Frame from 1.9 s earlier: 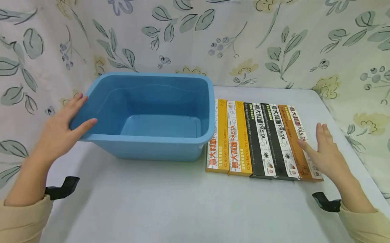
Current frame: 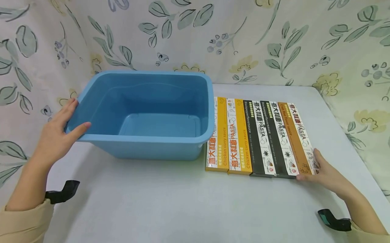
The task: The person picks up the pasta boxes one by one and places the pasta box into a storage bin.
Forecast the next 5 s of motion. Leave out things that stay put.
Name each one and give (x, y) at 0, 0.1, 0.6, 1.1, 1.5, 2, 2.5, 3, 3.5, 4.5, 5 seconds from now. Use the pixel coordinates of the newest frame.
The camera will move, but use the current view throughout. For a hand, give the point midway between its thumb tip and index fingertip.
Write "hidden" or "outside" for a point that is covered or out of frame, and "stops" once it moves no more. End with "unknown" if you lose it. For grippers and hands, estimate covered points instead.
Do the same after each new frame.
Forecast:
orange-brown pasta box: (297, 138) (297, 138) (298, 138) (299, 135) (301, 134) (306, 132) (311, 127) (303, 122) (299, 117) (288, 109) (279, 111)
right hand: (309, 161) (308, 161) (309, 161) (311, 161) (314, 160) (324, 156) (332, 150) (327, 145) (329, 141) (325, 129) (318, 130)

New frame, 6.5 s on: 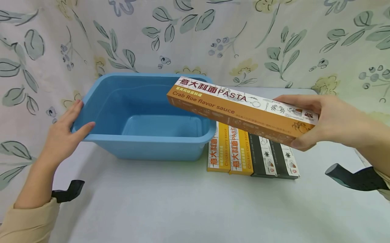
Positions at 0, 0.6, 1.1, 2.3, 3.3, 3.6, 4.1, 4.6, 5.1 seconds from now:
orange-brown pasta box: (243, 111) (224, 112) (214, 118) (189, 115) (174, 121) (176, 120) (173, 122) (168, 124) (161, 124)
right hand: (284, 123) (265, 120) (251, 121) (215, 112) (191, 113) (191, 118) (184, 120) (183, 123) (175, 123)

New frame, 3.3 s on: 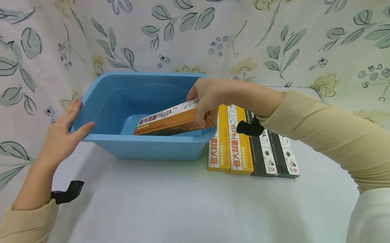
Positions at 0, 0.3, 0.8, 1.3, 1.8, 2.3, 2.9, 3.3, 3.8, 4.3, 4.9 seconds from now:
orange-brown pasta box: (175, 120) (177, 120) (173, 121) (168, 123) (162, 124) (153, 127) (161, 135) stops
right hand: (192, 112) (191, 117) (185, 119) (183, 123) (175, 122) (171, 127) (162, 107) (164, 98) (179, 98) (204, 93) (231, 88)

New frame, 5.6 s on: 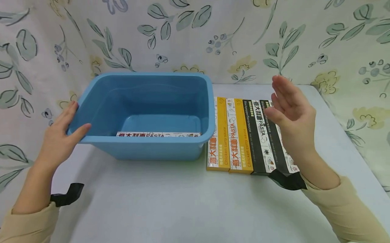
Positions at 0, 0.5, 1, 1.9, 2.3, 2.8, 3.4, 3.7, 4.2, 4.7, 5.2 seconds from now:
black pasta box: (278, 139) (278, 139) (278, 139) (278, 139) (278, 139) (278, 134) (280, 134) (281, 134) (283, 132) (288, 131) (292, 127)
right hand: (272, 91) (297, 101) (301, 117) (296, 145) (294, 151) (286, 159) (291, 159) (292, 159) (299, 158) (305, 154) (308, 151)

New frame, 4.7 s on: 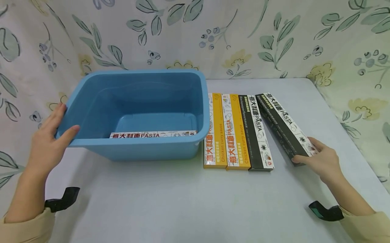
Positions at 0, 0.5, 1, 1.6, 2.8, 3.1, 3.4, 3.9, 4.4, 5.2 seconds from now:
black pasta box: (285, 127) (288, 122) (285, 115) (287, 105) (262, 97) (252, 100) (244, 100) (232, 104) (219, 104) (203, 102)
right hand: (302, 148) (305, 145) (306, 138) (311, 133) (301, 121) (292, 122) (284, 120) (271, 119) (258, 115) (239, 107)

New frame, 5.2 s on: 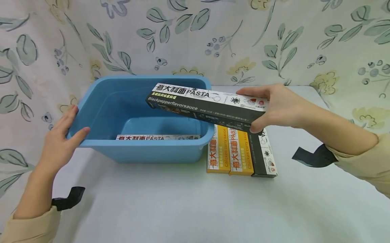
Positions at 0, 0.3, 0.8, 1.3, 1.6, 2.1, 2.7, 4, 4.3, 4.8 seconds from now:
black pasta box: (208, 107) (202, 109) (191, 106) (177, 105) (172, 110) (173, 116) (170, 116) (159, 123) stops
right hand: (243, 112) (237, 110) (220, 102) (201, 97) (193, 101) (187, 108) (181, 108) (181, 98) (180, 82) (199, 86)

